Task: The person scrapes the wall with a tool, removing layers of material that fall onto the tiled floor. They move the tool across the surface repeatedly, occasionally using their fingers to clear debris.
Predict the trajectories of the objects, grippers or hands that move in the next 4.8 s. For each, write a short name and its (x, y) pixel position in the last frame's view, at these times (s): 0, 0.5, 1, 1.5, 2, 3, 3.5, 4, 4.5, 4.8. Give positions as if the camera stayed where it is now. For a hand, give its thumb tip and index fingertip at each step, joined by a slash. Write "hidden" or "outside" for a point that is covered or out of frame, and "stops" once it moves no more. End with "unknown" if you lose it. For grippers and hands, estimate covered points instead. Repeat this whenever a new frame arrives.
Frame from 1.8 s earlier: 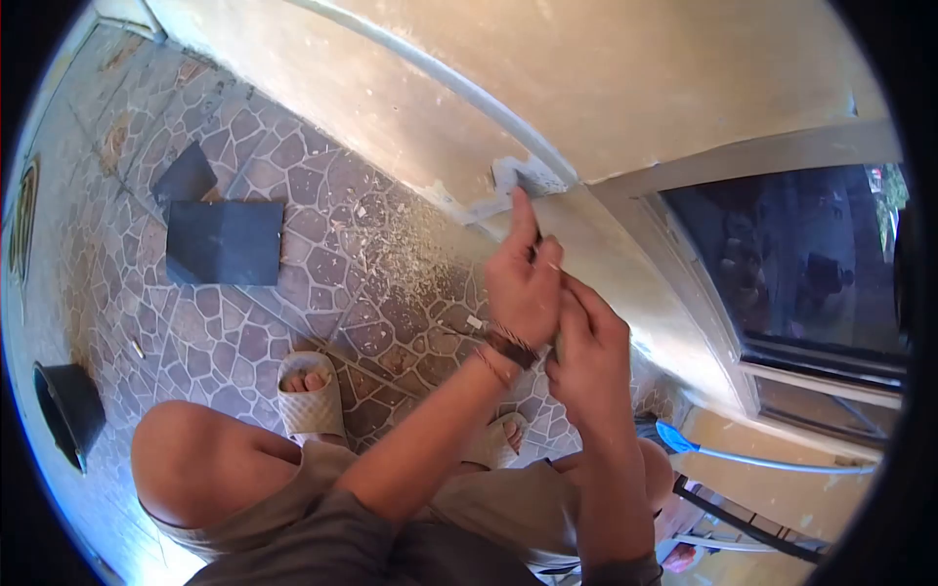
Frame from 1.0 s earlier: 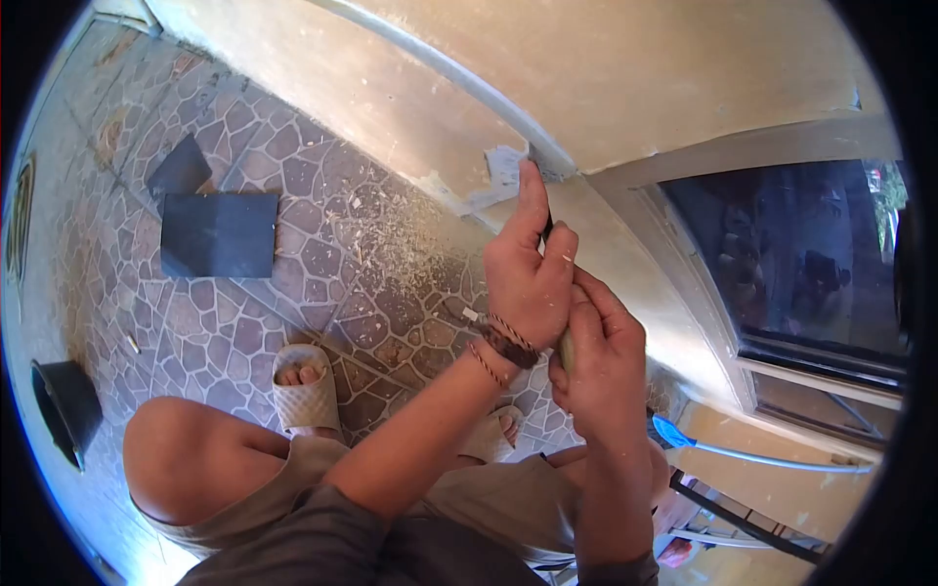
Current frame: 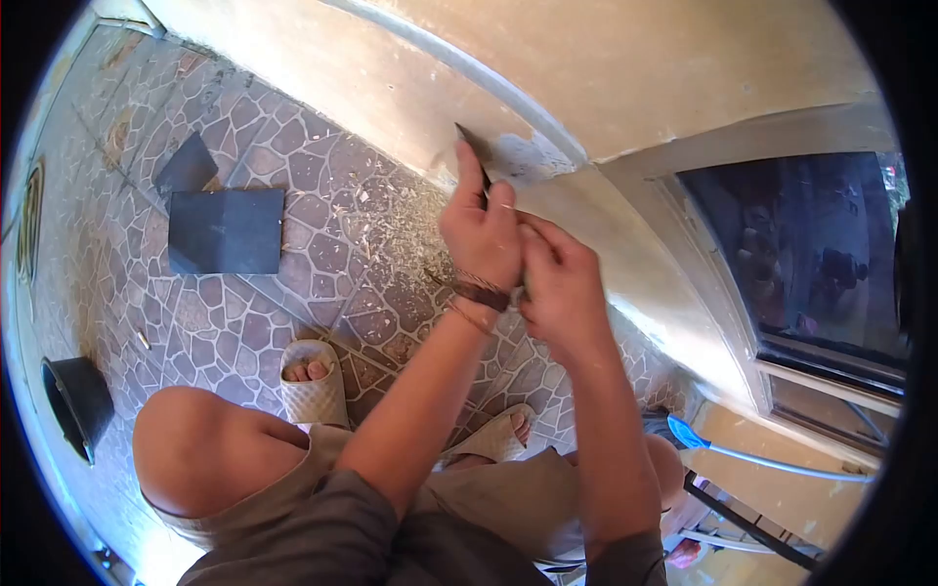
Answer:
metal scraper with wooden handle: (495, 208) (538, 250) (513, 236) (525, 243) (512, 234) (512, 242) (480, 226) (487, 232) stops
left hand: (505, 189)/(472, 152) (540, 232)/(508, 188) (519, 227)/(498, 190) (538, 236)/(506, 198) (525, 229)/(492, 189) (522, 231)/(491, 187) (487, 216)/(473, 184) (493, 229)/(478, 198) stops
right hand: (531, 231)/(510, 227) (553, 283)/(537, 265) (530, 275)/(520, 263) (536, 288)/(532, 269) (531, 264)/(523, 253) (521, 264)/(510, 256) (492, 251)/(486, 241) (499, 265)/(495, 258) (494, 255)/(488, 249) (495, 264)/(492, 254)

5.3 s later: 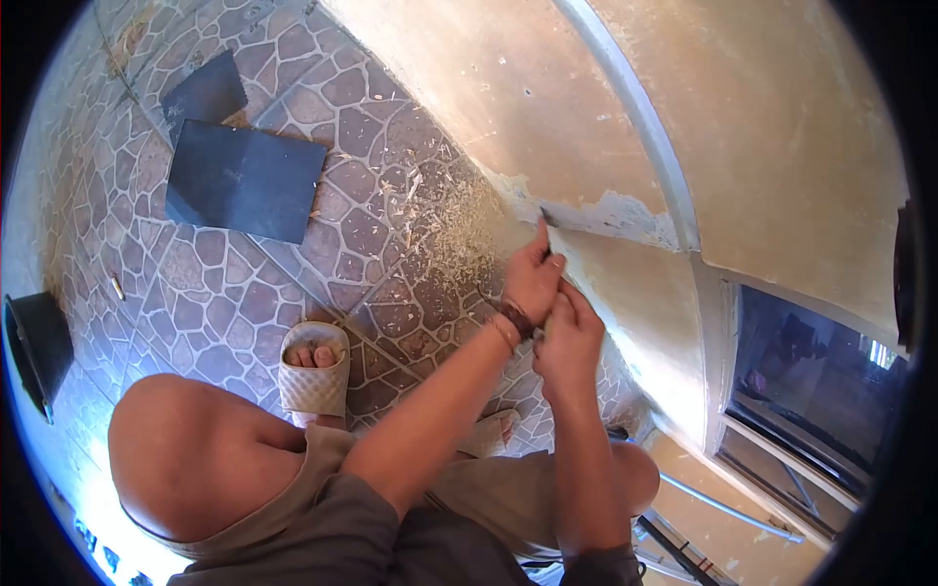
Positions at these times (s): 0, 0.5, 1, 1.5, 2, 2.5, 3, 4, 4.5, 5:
metal scraper with wooden handle: (551, 267) (531, 254) (540, 266) (523, 238) (510, 236) (515, 243) (524, 250) (530, 254) (519, 238) (579, 274)
left hand: (555, 259)/(542, 222) (544, 252)/(529, 221) (547, 256)/(540, 225) (530, 238)/(537, 232) (512, 245)/(513, 216) (517, 242)/(510, 215) (529, 250)/(533, 227) (529, 249)/(536, 225) (531, 241)/(525, 213) (580, 263)/(569, 224)
right hand: (559, 290)/(550, 278) (546, 281)/(537, 269) (546, 283)/(536, 274) (532, 249)/(518, 249) (512, 258)/(508, 257) (519, 262)/(515, 260) (526, 256)/(513, 257) (529, 258)/(521, 259) (536, 263)/(522, 259) (600, 295)/(581, 288)

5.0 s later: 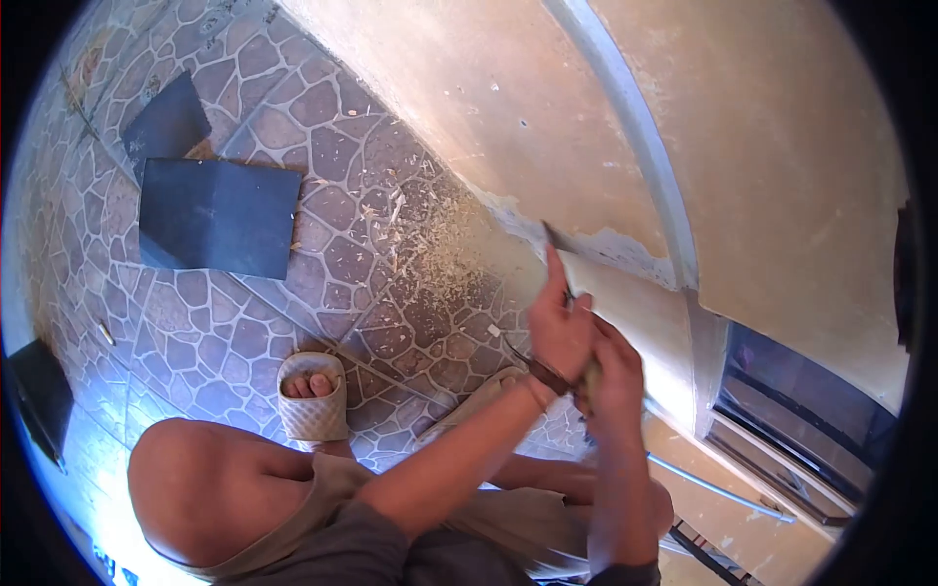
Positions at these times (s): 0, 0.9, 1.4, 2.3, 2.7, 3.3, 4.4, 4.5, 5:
metal scraper with wooden handle: (573, 305) (629, 344) (614, 347) (601, 339) (641, 361) (616, 351) stops
left hand: (574, 293)/(563, 251) (637, 336)/(614, 280) (620, 347)/(621, 301) (600, 328)/(575, 288) (658, 354)/(659, 302) (634, 348)/(641, 299) (626, 348)/(642, 295) (628, 348)/(643, 291) (633, 340)/(641, 294)
right hand: (595, 330)/(575, 319) (638, 377)/(630, 347) (607, 384)/(611, 349) (615, 397)/(615, 358) (625, 401)/(631, 359) (599, 386)/(603, 348) (602, 397)/(598, 358) (603, 395)/(597, 362) (617, 389)/(611, 354)

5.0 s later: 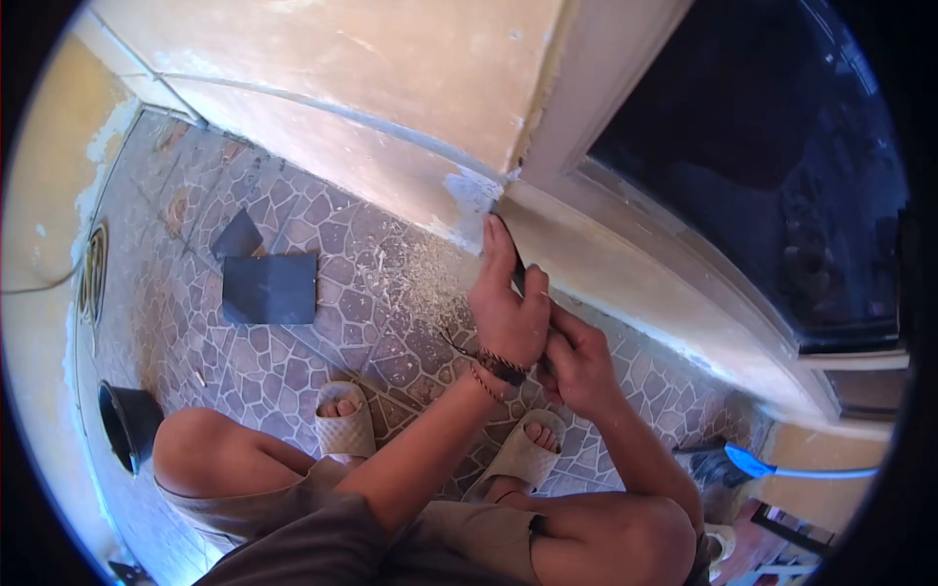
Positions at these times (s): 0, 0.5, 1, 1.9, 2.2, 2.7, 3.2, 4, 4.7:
metal scraper with wooden handle: (523, 287) (523, 287) (506, 266) (450, 215) (513, 269) (506, 248) (521, 265) (500, 261) (500, 268)
left hand: (528, 267)/(491, 215) (534, 275)/(495, 214) (514, 257)/(470, 201) (459, 201)/(421, 168) (512, 254)/(478, 197) (499, 233)/(461, 180) (527, 255)/(480, 197) (500, 211)/(465, 184) (494, 210)/(457, 183)
right hand: (544, 332)/(530, 299) (543, 341)/(535, 301) (531, 316)/(519, 284) (489, 280)/(482, 246) (535, 324)/(524, 289) (527, 305)/(516, 272) (544, 320)/(534, 280) (569, 303)/(569, 274) (394, 521)/(413, 502)

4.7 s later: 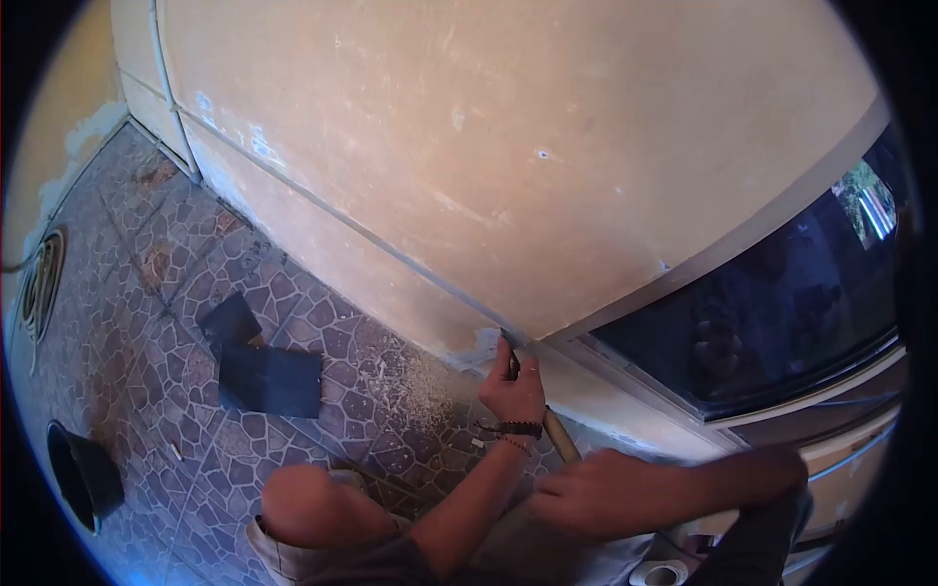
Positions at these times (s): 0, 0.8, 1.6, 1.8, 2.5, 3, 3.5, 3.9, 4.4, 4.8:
metal scraper with wooden handle: (528, 393) (523, 394) (508, 399) (510, 395) (527, 388) (524, 383) (530, 388) (478, 350) (531, 391) (520, 371)
left hand: (526, 359)/(497, 337) (525, 364)/(501, 338) (513, 369)/(497, 339) (513, 371)/(495, 342) (532, 376)/(510, 344) (525, 372)/(503, 340) (535, 377)/(509, 345) (484, 339)/(451, 306) (534, 376)/(507, 341) (520, 359)/(493, 325)
right hand: (546, 519)/(551, 507) (599, 550)/(607, 546) (692, 495)/(701, 494) (565, 439)/(570, 415) (547, 409)/(530, 392) (541, 402)/(523, 391) (548, 412)/(532, 390) (501, 369)/(481, 353) (550, 409)/(532, 396) (539, 392)/(519, 383)

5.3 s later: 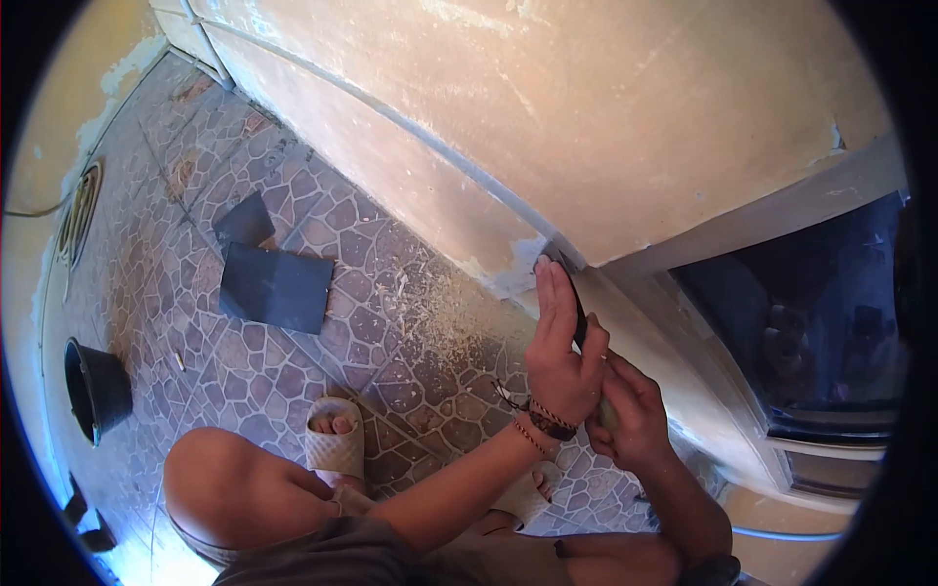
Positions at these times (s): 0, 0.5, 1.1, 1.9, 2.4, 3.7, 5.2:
metal scraper with wooden handle: (583, 338) (575, 335) (568, 325) (575, 321) (584, 343) (571, 334) (530, 298)
left hand: (592, 321)/(555, 264) (576, 310)/(542, 250) (572, 309)/(537, 241) (574, 295)/(538, 236) (588, 324)/(553, 268) (578, 314)/(537, 264) (538, 294)/(507, 251)
right hand: (606, 373)/(584, 351) (590, 370)/(568, 352) (588, 361)/(563, 346) (600, 349)/(573, 337) (608, 374)/(589, 359) (598, 370)/(579, 348) (554, 337)/(540, 323)

